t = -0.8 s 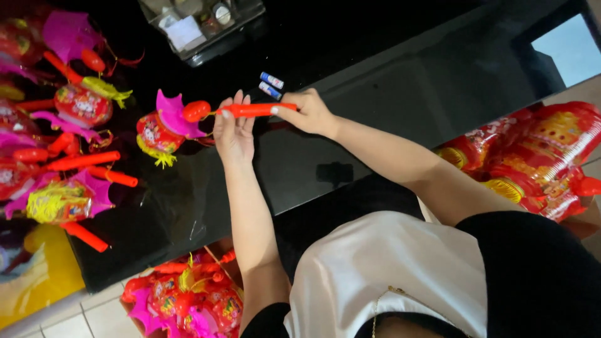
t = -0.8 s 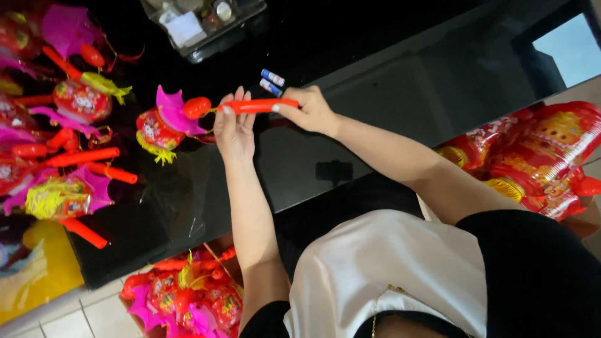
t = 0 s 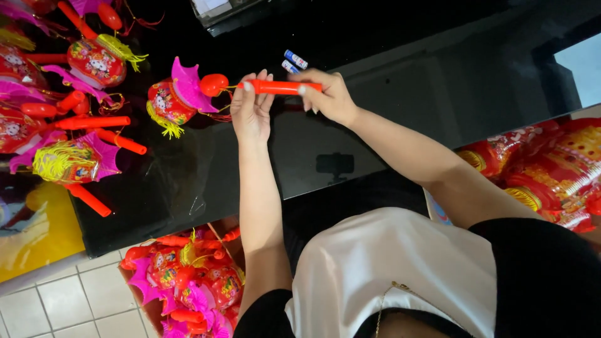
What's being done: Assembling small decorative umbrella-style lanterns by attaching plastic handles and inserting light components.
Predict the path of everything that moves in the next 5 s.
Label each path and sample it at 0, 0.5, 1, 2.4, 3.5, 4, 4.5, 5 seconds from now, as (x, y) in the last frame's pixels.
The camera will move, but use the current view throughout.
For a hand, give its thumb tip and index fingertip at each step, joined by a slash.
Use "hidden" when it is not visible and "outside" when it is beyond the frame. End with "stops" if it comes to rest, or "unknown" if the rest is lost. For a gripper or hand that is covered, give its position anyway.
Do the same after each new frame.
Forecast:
red plastic handle tube: (286, 88) (285, 87) (287, 73) (286, 96) stops
red lantern with pink top and corded handle cap: (178, 98) (173, 98) (172, 100) (188, 98) stops
blue and white AA battery: (292, 69) (292, 69) (292, 69) hidden hidden (311, 69) (310, 62) (298, 53)
left hand: (246, 83)/(252, 75) (246, 78)/(252, 76) (247, 78)/(257, 83) (288, 90)/(271, 95) (298, 97)/(273, 95) stops
right hand: (295, 92)/(295, 87) (295, 86)/(289, 80) (293, 81)/(296, 72) (298, 42)/(295, 41) (302, 42)/(302, 37) (300, 47)/(294, 43) (306, 54)/(288, 34) (298, 45)/(296, 36)

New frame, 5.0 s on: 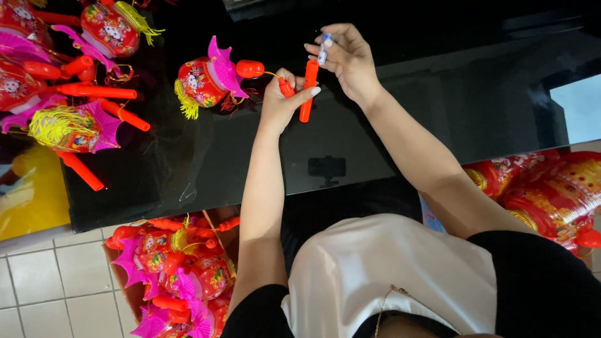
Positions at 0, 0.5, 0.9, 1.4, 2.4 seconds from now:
red plastic handle tube: (308, 91) (309, 93) (311, 97) (287, 72) (288, 78)
red lantern with pink top and corded handle cap: (207, 80) (208, 80) (211, 80) (191, 80) (170, 82)
blue and white AA battery: (324, 50) (329, 55) (326, 59) (277, 47) hidden
left hand: (316, 90)/(292, 89) (317, 93)/(293, 91) (319, 97)/(295, 93) (290, 73)/(272, 83) (244, 57)/(254, 54)
right hand: (325, 42)/(323, 33) (314, 61)/(317, 55) (323, 64)/(309, 56) (287, 103)/(284, 56) (290, 87)/(286, 69)

